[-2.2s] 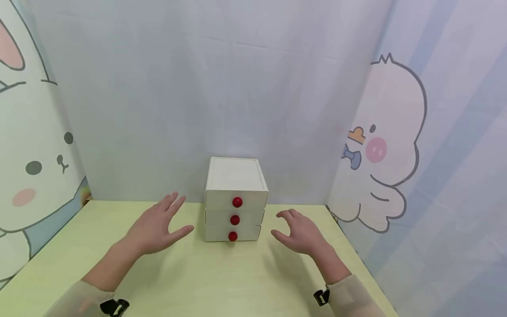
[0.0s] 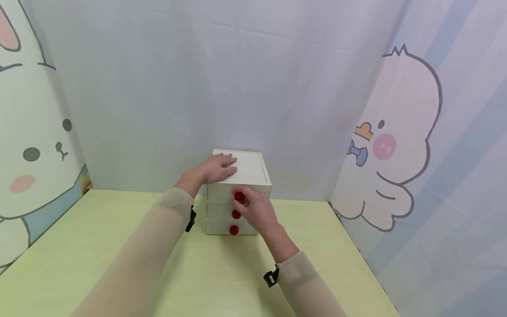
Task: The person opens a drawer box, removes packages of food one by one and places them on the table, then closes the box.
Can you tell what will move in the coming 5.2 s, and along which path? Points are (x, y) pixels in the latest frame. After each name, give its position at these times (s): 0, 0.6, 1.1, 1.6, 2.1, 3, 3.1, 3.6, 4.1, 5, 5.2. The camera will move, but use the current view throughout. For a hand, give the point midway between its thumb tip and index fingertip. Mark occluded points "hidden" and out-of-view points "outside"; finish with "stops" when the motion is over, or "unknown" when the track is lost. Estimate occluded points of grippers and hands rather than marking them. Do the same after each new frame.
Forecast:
white top drawer with red knob: (238, 194) (240, 194) (239, 195) (240, 196) (239, 198) (239, 199) (239, 199) (240, 200) stops
right hand: (232, 199) (234, 200) (234, 201) (233, 202) (234, 205) (234, 208) (234, 209) (233, 211) (234, 213) (234, 218) (234, 219)

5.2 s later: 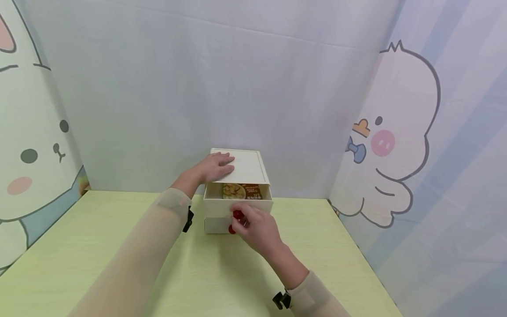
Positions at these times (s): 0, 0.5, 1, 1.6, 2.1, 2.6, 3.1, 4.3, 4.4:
white top drawer with red knob: (238, 203) (237, 204) (237, 207) (238, 209) (238, 211) (238, 214) (238, 217) (238, 225) (238, 226)
right hand: (232, 217) (230, 220) (230, 222) (231, 226) (231, 229) (231, 232) (231, 236) (232, 247) (233, 248)

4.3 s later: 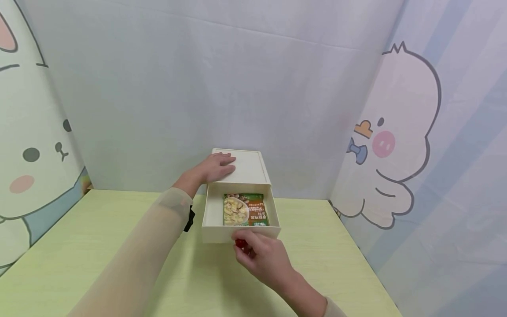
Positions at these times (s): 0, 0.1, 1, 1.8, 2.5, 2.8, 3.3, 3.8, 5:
green and brown soup packet: (245, 210) (245, 210) (245, 210) (245, 210) (245, 210) (245, 210) (242, 219) (242, 211) (270, 176)
right hand: (234, 247) (235, 249) (235, 264) (234, 264) (238, 216) (237, 228) (237, 233) (240, 225) (284, 174)

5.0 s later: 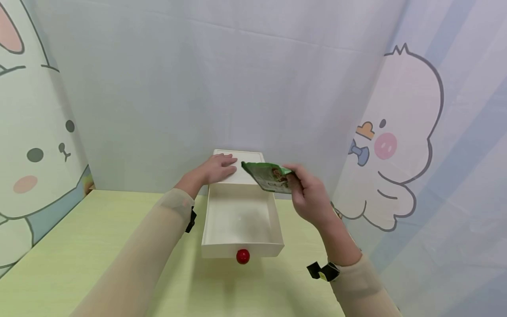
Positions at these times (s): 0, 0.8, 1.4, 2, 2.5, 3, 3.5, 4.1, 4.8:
green and brown soup packet: (270, 177) (297, 172) (285, 196) (281, 212) (280, 207) hidden hidden (282, 210) (285, 214)
right hand: (285, 175) (310, 172) (295, 196) (282, 217) (274, 219) unknown

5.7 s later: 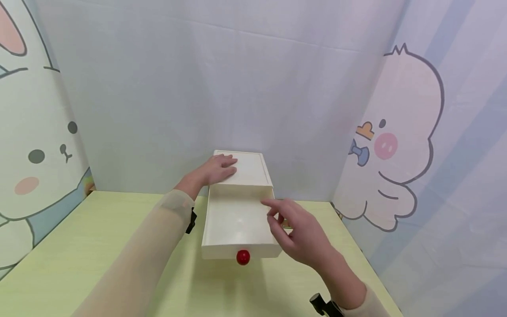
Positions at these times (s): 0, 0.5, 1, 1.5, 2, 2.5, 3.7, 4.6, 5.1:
white top drawer with red knob: (242, 228) (242, 228) (242, 228) (242, 228) (242, 228) (242, 228) (241, 225) (240, 218) (241, 214)
right hand: (267, 214) (245, 252) (239, 273) (238, 272) (236, 270) (235, 267) (234, 259) (234, 249) (233, 240)

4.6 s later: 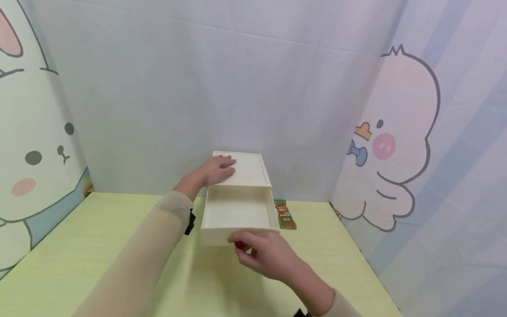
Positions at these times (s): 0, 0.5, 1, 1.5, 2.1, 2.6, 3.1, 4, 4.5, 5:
white top drawer with red knob: (239, 219) (239, 215) (239, 211) (240, 205) (239, 201) (238, 199) (238, 198) stops
right hand: (233, 250) (232, 241) (233, 234) (233, 226) (233, 215) (231, 211) (231, 208) (231, 204) stops

